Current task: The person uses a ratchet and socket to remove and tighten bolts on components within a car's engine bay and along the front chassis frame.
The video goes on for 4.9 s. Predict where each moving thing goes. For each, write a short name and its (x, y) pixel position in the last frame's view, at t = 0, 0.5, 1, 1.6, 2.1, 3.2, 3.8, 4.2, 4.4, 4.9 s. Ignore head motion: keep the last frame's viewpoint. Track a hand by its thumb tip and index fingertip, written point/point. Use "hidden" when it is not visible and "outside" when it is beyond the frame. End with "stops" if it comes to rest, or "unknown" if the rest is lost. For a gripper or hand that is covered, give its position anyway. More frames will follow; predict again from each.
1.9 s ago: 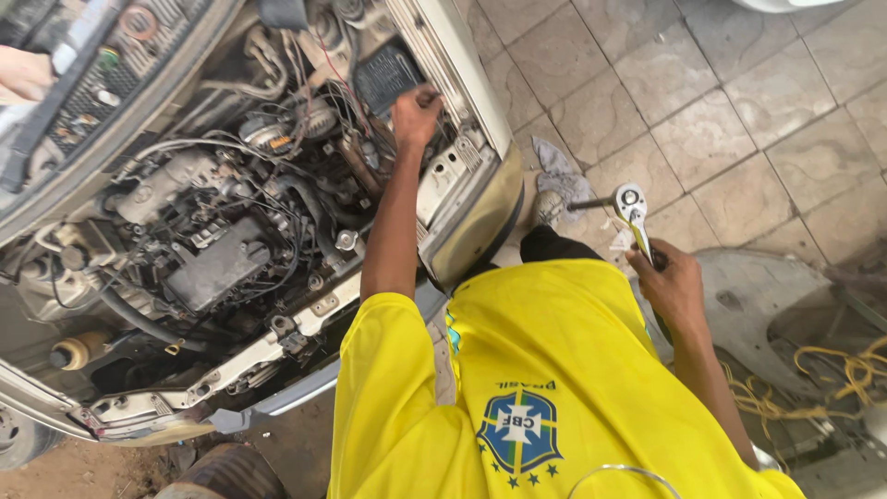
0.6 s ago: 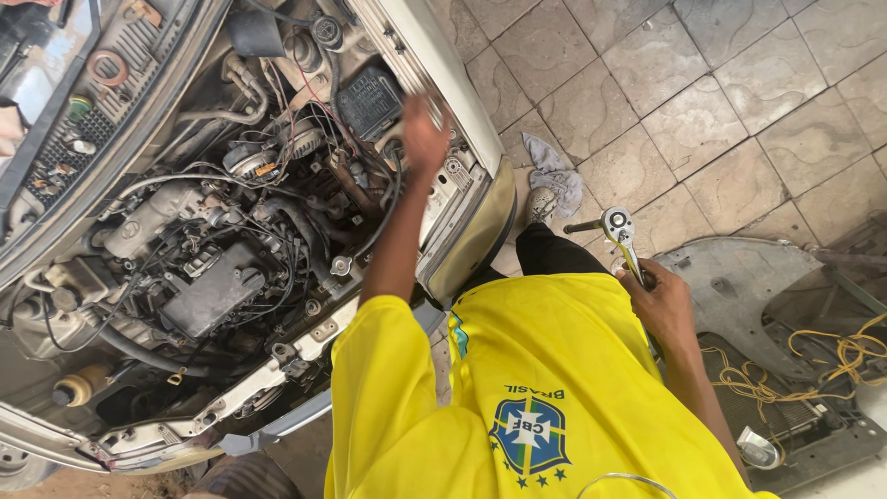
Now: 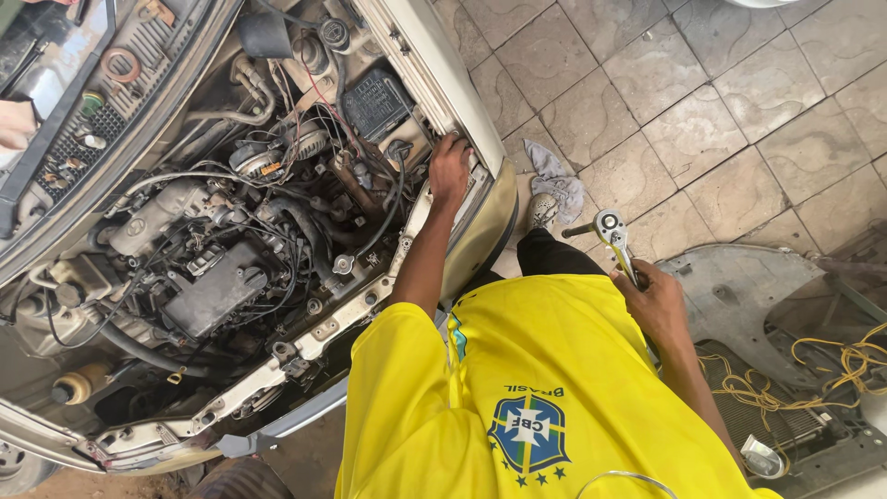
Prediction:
chrome ratchet wrench with black grip and socket extension: (625, 262) (622, 265) (626, 268) (624, 259) (617, 251) (619, 226) (608, 227) (593, 249) (596, 253) (619, 246)
left hand: (471, 153)/(465, 141) (410, 82)/(408, 80) (381, 11)/outside (377, 19)/(358, 12) (477, 223)/(455, 201) (483, 236)/(452, 216) (470, 228)/(441, 225) (429, 246)/(403, 252) (430, 251)/(409, 243) (435, 253)/(416, 245)
right hand: (613, 274)/(621, 275) (613, 277)/(621, 275) (617, 281)/(626, 277) (614, 272)/(625, 269) (609, 266)/(617, 261) (611, 243)/(621, 235) (599, 243)/(605, 234) (585, 264)/(591, 252) (589, 268)/(594, 257) (610, 262)/(615, 251)

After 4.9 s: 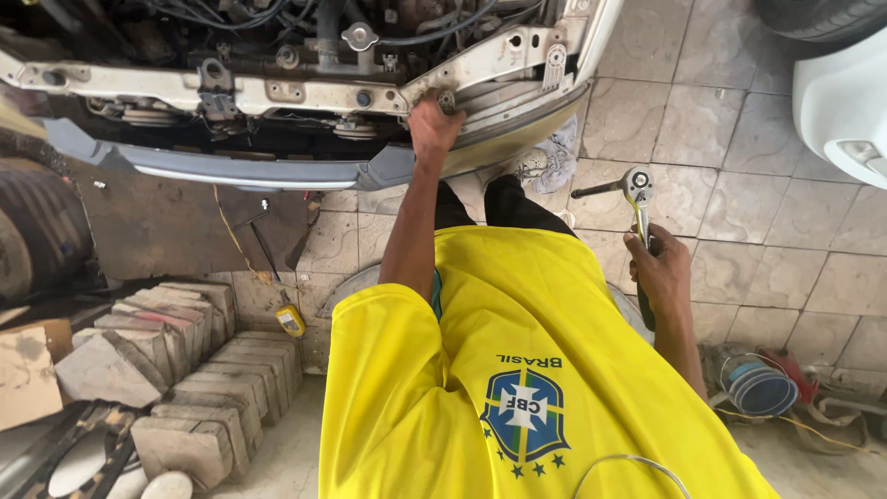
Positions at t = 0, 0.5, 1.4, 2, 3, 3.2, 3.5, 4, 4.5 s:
chrome ratchet wrench with black grip and socket extension: (643, 229) (638, 215) (582, 89) (582, 88) (600, 114) (604, 110) (615, 138) (597, 243) (588, 296)
yellowed headlight assembly: (502, 122) (508, 124) (501, 123) (499, 129) (510, 151) (510, 149) (501, 146) (490, 167) (490, 167)
left hand: (457, 113)/(445, 89) (458, 116)/(441, 99) (462, 118)/(440, 108) (451, 119)/(433, 107) (483, 151)/(467, 145) (485, 148)/(464, 142) (465, 143)/(446, 143) (419, 107)/(415, 99) (411, 134)/(407, 112)
right hand: (626, 237)/(632, 232) (621, 219)/(625, 220) (561, 85)/(579, 84) (552, 88)/(574, 87) (574, 110)/(591, 110) (578, 111)/(597, 107) (593, 141)/(610, 133) (581, 235)/(596, 234) (570, 291)/(584, 289)

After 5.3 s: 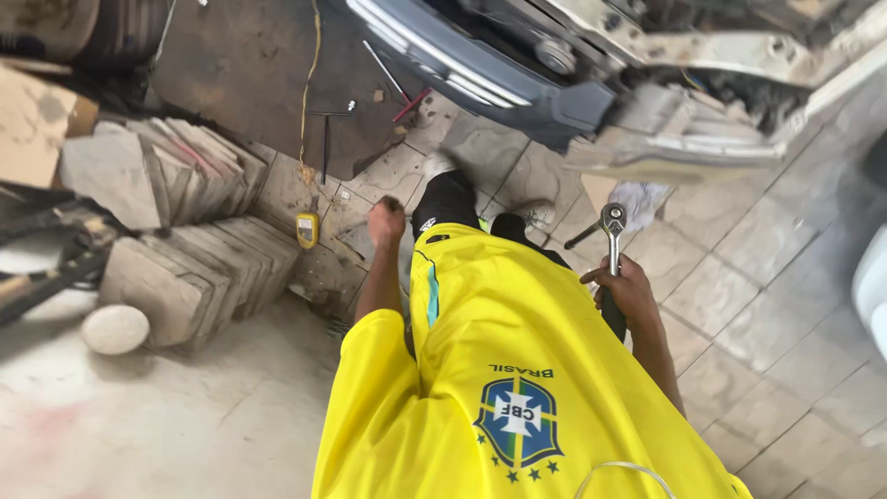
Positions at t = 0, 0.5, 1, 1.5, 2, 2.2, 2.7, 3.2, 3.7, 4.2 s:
chrome ratchet wrench with black grip and socket extension: (614, 263) (596, 223) outside outside outside outside outside outside outside outside
left hand: (399, 205)/(397, 202) (352, 205)/(347, 203) (304, 242)/(304, 243) (252, 224)/(250, 225) (145, 193)/(142, 194) (102, 202)/(100, 206) (35, 23)/(42, 19) outside outside outside
right hand: (599, 279)/(603, 268) (588, 241)/(583, 219) (422, 14)/outside outside outside outside outside outside outside outside

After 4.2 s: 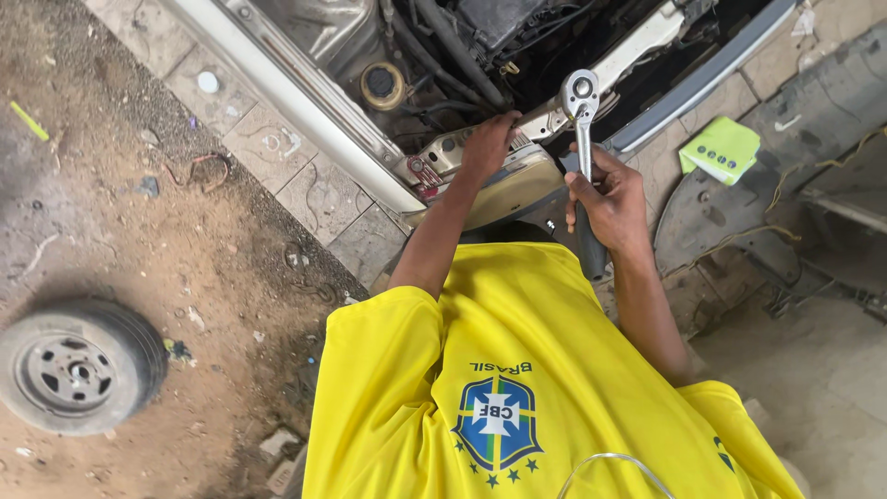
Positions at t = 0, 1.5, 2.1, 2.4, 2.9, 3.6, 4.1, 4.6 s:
chrome ratchet wrench with black grip and socket extension: (585, 164) (593, 22) (551, 146) (623, 86) (463, 88) (644, 75) (516, 124) (623, 47)
left hand: (519, 131)/(518, 115) (585, 102)/(571, 100) (545, 97)/(545, 97) (548, 106)/(548, 104) (549, 112)/(546, 95) (556, 118)/(551, 120) (560, 105)/(553, 106) (538, 106)/(534, 91)
right hand: (567, 175)/(567, 150) (572, 26)/outside (538, 217)/(523, 181) (652, 101)/(695, 65) (502, 112)/(494, 102) (648, 83)/(699, 50) (495, 157)/(478, 128) (680, 46)/(712, 33)

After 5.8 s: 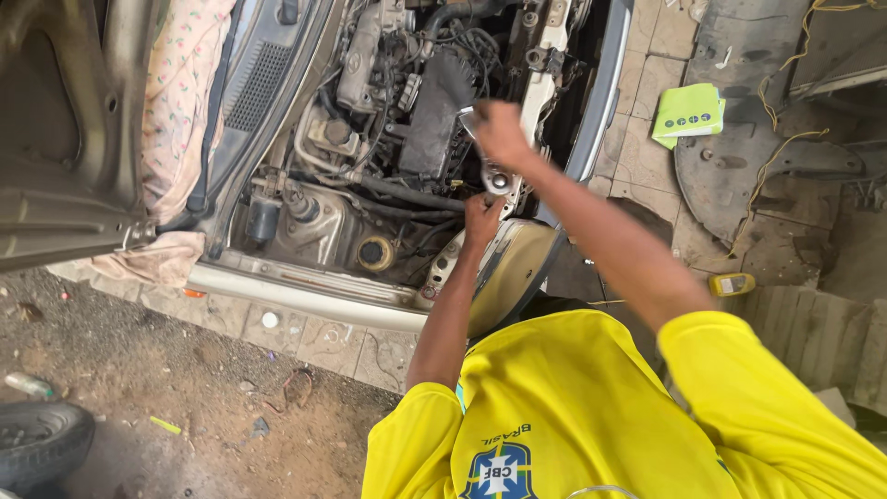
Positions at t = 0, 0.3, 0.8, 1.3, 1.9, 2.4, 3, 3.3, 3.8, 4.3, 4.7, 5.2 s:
chrome ratchet wrench with black grip and socket extension: (473, 128) (437, 234) (554, 172) (414, 197) (489, 162) (434, 220) (557, 195) (594, 225) (658, 285) (666, 296) (611, 264) (520, 254)
left hand: (504, 198)/(497, 209) (499, 199)/(493, 202) (507, 204)/(503, 206) (497, 190)/(491, 194) (471, 201)/(467, 207) (502, 203)/(499, 202) (505, 210)/(504, 199) (478, 233)/(478, 213) (480, 227)/(478, 223) (479, 226)/(473, 224) (467, 223)/(484, 209) (456, 255)/(457, 240)
right hand: (474, 124)/(473, 116) (444, 236)/(438, 232) (574, 183)/(562, 161) (425, 202)/(402, 189) (521, 159)/(521, 137) (438, 228)/(414, 208) (552, 213)/(560, 201) (580, 241)/(590, 228) (642, 294)/(652, 289) (651, 303)/(661, 300) (599, 275)/(607, 269) (515, 269)/(519, 256)

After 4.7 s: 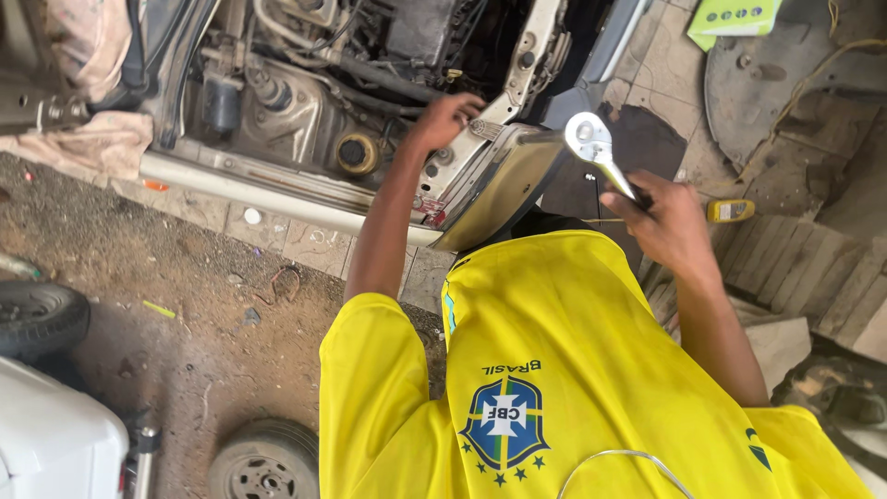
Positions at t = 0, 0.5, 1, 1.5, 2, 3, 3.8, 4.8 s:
chrome ratchet wrench with black grip and socket extension: (622, 186) (519, 168) (474, 199) (462, 205) (444, 236) hidden (395, 135) (410, 100)
left hand: (462, 125)/(482, 109) (447, 162)/(449, 144) (423, 204)/(421, 189) (417, 208)/(415, 195) (418, 208)/(415, 197) (445, 173)/(441, 179) (436, 174)/(434, 182) (431, 173)/(431, 183)
right hand: (606, 199)/(615, 192) (511, 186)/(518, 171) (469, 216)/(475, 198) (458, 223)/(468, 206) (443, 250)/(455, 238) unknown

